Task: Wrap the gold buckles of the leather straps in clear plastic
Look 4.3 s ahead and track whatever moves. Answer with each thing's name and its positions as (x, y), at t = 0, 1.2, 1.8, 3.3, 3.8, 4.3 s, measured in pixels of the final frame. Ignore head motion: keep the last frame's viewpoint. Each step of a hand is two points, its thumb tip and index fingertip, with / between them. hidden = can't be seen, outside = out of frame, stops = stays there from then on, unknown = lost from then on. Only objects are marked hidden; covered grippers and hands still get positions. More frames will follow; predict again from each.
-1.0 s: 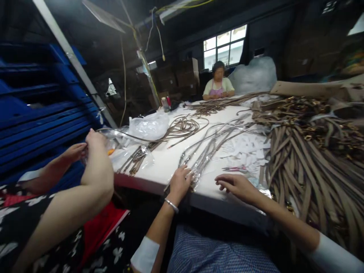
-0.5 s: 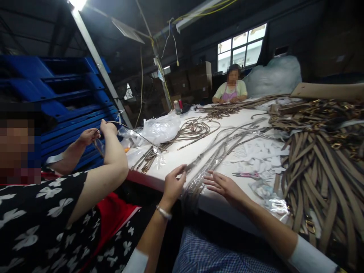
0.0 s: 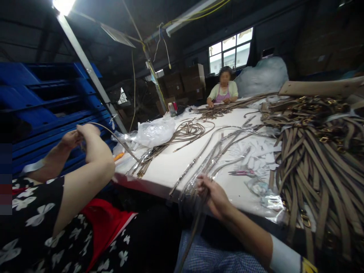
tan leather strap with gold buckle in clear plastic sleeve: (200, 203) (200, 230) (202, 228) (198, 236) (192, 242) (201, 233)
left hand: (163, 235)/(165, 233) (205, 210)/(207, 207) (205, 223)/(205, 219) (190, 256)/(204, 268) (172, 239)/(173, 230) (193, 239)/(202, 235)
right hand: (203, 174)/(201, 179) (198, 233)/(196, 247) (198, 241)/(195, 252) (203, 218)/(193, 216) (203, 244)/(211, 260) (200, 237)/(190, 245)

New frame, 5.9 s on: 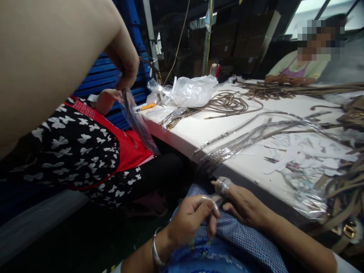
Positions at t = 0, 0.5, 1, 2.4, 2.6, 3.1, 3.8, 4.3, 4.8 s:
tan leather strap with gold buckle in clear plastic sleeve: (220, 193) (223, 204) (233, 176) (229, 190) (238, 175) (228, 187) (231, 184) (241, 173) (263, 167)
left hand: (214, 200)/(220, 218) (215, 203)/(217, 188) (230, 206)/(235, 213) (216, 189)/(221, 192) (226, 196)/(232, 204) (223, 196)/(235, 210) (221, 186)/(227, 185) (230, 184)/(237, 170) (251, 177)/(264, 166)
right hand: (223, 204)/(214, 189) (226, 199)/(221, 210) (232, 181)/(222, 168) (245, 195)/(231, 194) (249, 179)/(235, 166) (233, 200)/(219, 186) (233, 193)/(225, 180) (238, 181)/(237, 168) (261, 172)/(258, 160)

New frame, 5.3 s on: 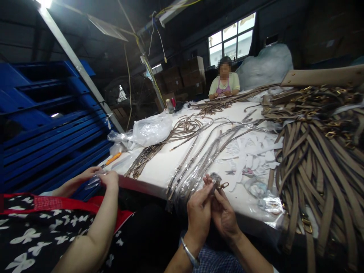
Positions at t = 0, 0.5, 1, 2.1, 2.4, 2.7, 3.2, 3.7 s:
tan leather strap with gold buckle in clear plastic sleeve: (216, 182) (216, 180) (213, 179) (206, 179) (213, 183) (216, 189) stops
left hand: (211, 195)/(215, 183) (214, 189)/(219, 183) (210, 187)/(214, 179) (207, 188)/(206, 178) (213, 191)/(217, 183) (223, 197)/(225, 190) (219, 199)/(224, 193) (211, 199)/(218, 190)
right hand: (216, 189)/(212, 178) (218, 181)/(210, 174) (210, 183)/(207, 175) unknown

